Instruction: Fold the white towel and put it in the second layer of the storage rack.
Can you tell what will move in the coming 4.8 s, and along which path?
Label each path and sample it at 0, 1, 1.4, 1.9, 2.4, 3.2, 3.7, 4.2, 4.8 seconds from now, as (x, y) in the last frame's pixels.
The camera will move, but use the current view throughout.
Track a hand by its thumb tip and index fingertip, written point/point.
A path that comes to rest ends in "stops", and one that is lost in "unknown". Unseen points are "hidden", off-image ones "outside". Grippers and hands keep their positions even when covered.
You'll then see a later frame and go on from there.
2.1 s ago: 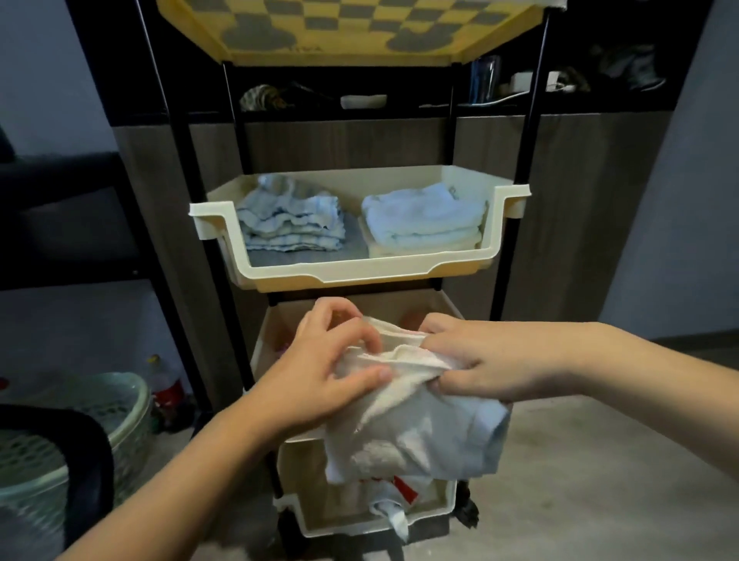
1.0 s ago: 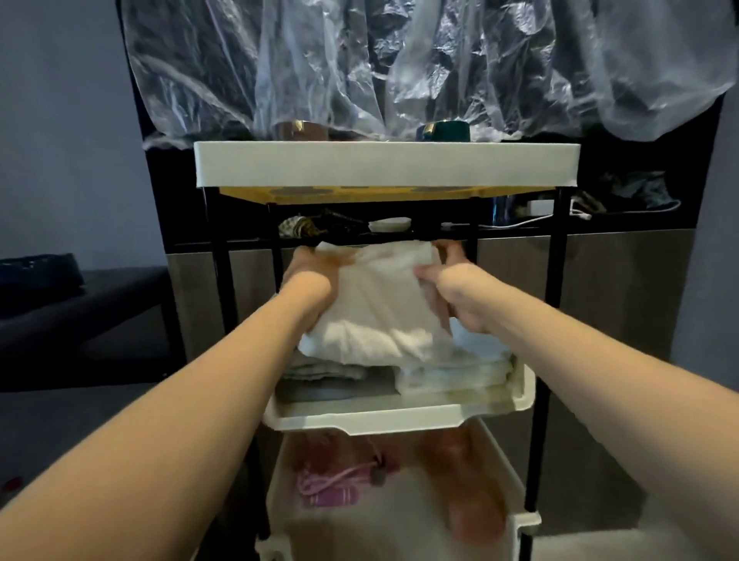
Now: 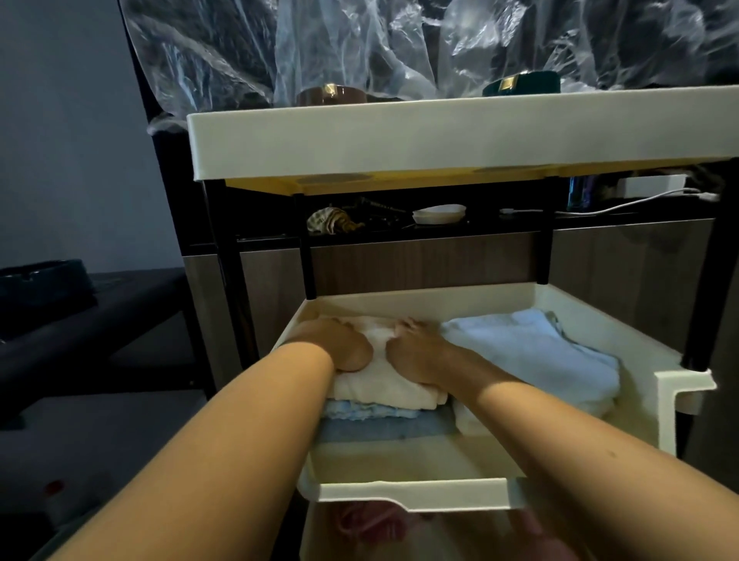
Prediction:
plain white towel: (379, 368) (349, 327) stops
white towel with red print: hidden hidden outside outside hidden outside (648, 537) outside outside
left hand: (368, 346)/(351, 327) outside outside outside outside (457, 342)/(553, 325) (530, 269)/(553, 302) (429, 422)/(437, 379) (597, 342)/(620, 352)
right hand: (397, 337)/(399, 340) outside outside outside outside (724, 294)/(726, 287) outside/(713, 273) outside/(733, 289) (673, 499)/(625, 463)

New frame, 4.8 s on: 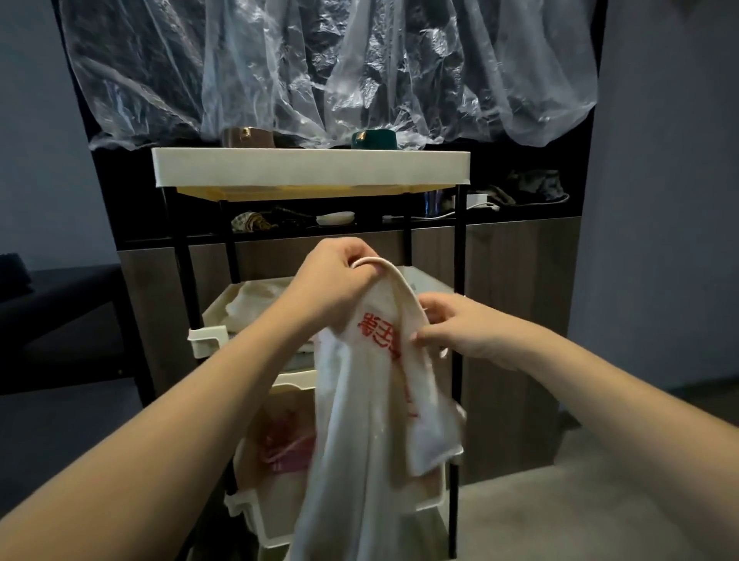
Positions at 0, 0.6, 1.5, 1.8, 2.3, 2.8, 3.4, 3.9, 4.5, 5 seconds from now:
white towel with red print: (375, 405) (402, 418) (401, 487) (421, 523) (424, 539) (389, 547) (383, 544) (371, 557) outside outside
left hand: (375, 267)/(384, 270) (377, 309)/(368, 318) (372, 444)/(368, 453) (381, 434)/(372, 446) (396, 485)/(383, 481) (381, 452)/(378, 470) (372, 489)/(375, 472) (366, 465)/(351, 484) (353, 447)/(320, 489) (362, 476)/(338, 503)
right hand: (411, 337)/(397, 328) (407, 322)/(410, 337) (432, 335)/(425, 353) (444, 401)/(448, 432) (425, 453)/(436, 464) (400, 501)/(411, 489) (437, 460)/(453, 448) (432, 463)/(435, 451) outside (416, 531)/(400, 529)

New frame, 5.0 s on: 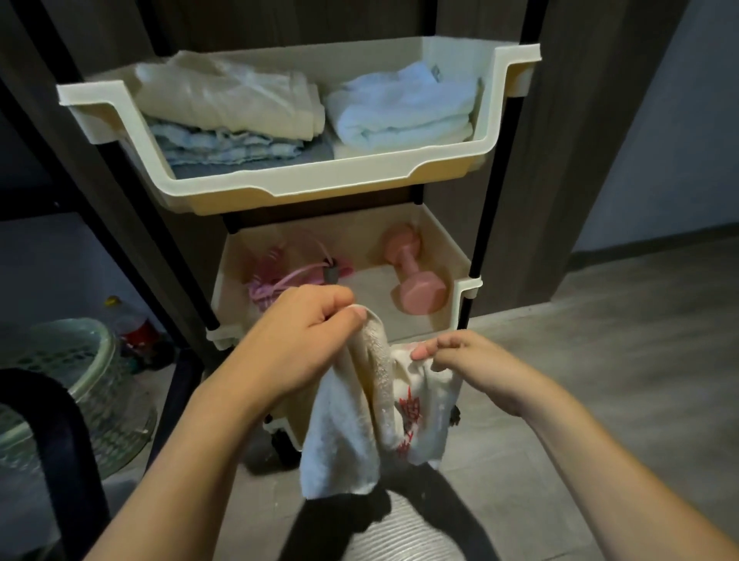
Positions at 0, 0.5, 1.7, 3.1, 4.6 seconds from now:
white towel with red print: (369, 405) (363, 423) (386, 415) (404, 439) (458, 377)
left hand: (368, 306)/(337, 337) (366, 307)/(332, 335) (268, 378)/(271, 362) (379, 346)/(349, 384) (450, 350)/(427, 337)
right hand: (427, 361)/(408, 359) (384, 410)/(381, 382) (474, 360)/(468, 367) (447, 345)/(456, 334) (480, 246)/(492, 241)

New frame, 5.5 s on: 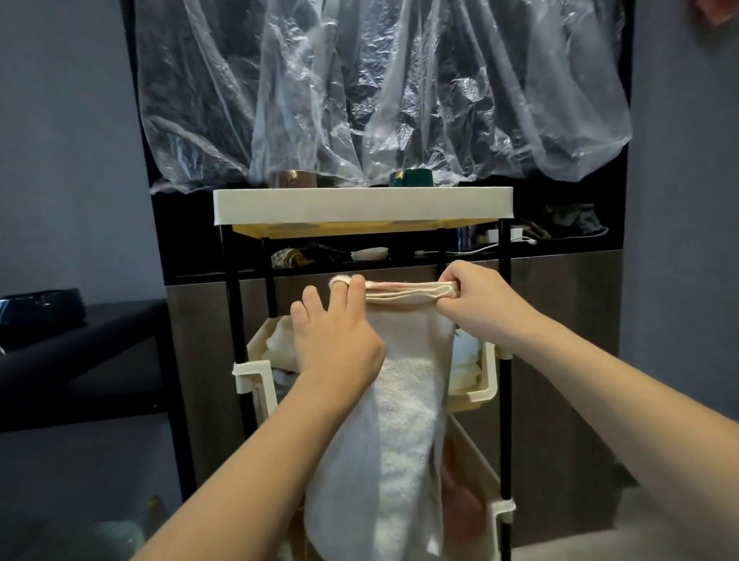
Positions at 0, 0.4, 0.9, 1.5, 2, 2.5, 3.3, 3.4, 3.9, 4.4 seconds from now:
white towel with red print: (387, 416) (391, 378) (408, 385) (421, 376) (398, 360) (413, 339) (399, 336) (398, 329) (427, 309) (413, 346)
left hand: (355, 318)/(353, 267) (372, 279)/(357, 248) (436, 361)/(425, 335) (406, 349)/(414, 355) (363, 429)/(380, 405) (377, 341)/(382, 330) (377, 301)/(365, 301) (374, 287)/(371, 289) (394, 297)/(403, 304) (399, 332)/(393, 333)
right hand: (442, 298)/(436, 296) (423, 288)/(425, 276) (429, 311)/(424, 302) (442, 409)/(440, 413) (460, 404)/(433, 380) (445, 366)/(429, 333) (413, 316)/(416, 320) (414, 313)/(414, 318) (433, 272)/(442, 263) (422, 328)/(435, 321)

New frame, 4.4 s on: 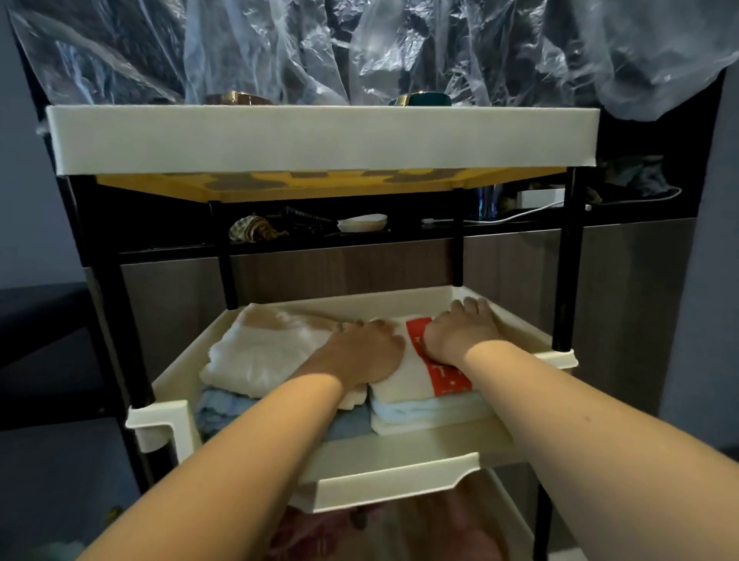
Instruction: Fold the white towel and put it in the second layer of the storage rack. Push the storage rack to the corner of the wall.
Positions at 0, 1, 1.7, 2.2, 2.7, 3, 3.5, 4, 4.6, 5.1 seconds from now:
white towel with red print: (418, 359) (419, 312) stops
cream tiered storage rack on wheels: (369, 463) (369, 463) (346, 274) (348, 327) (356, 330) (366, 327) (449, 325) (644, 330) outside outside
left hand: (399, 332)/(391, 329) (374, 321)/(361, 310) (197, 70)/(195, 86) (202, 154)/(167, 148) (186, 156)/(171, 143) (175, 161)/(174, 143) (275, 145)/(263, 138) (468, 129)/(419, 127) outside/(631, 107) outside
right hand: (430, 326)/(447, 314) (428, 313)/(436, 290) (505, 63)/(500, 85) (507, 160)/(514, 145) (553, 143)/(522, 153) (568, 138)/(532, 152) (695, 121)/(635, 139) outside outside outside

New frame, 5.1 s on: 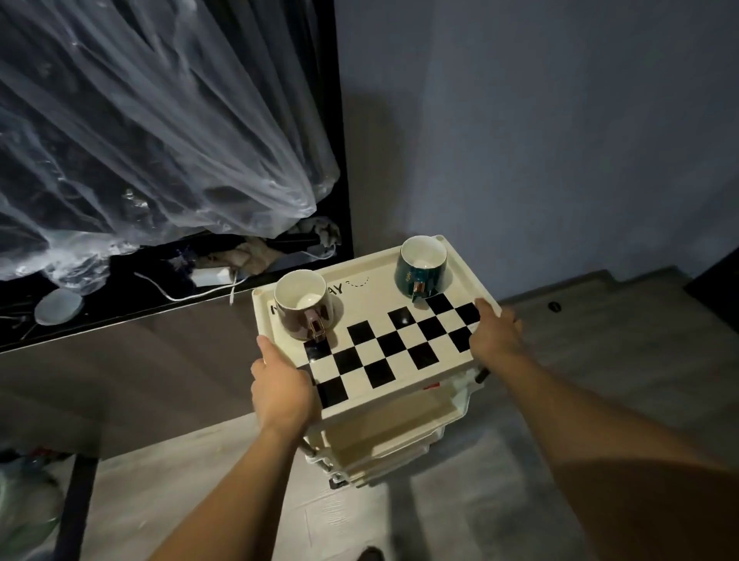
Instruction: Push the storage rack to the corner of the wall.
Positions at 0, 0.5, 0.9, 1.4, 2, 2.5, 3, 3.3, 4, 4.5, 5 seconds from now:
cream tiered storage rack on wheels: (387, 387) (490, 333) (543, 302) (630, 274) (705, 244) outside outside outside outside outside outside
left hand: (295, 370)/(265, 334) (404, 312)/(379, 281) (469, 274)/(446, 249) (563, 244)/(540, 224) (649, 219)/(623, 198) (703, 198)/(675, 181) outside/(723, 163) outside outside/(732, 137) outside/(724, 135) outside/(731, 131)
right hand: (481, 332)/(482, 297) (562, 294)/(561, 270) (617, 272)/(618, 250) (688, 246)/(686, 227) outside outside outside outside outside outside outside

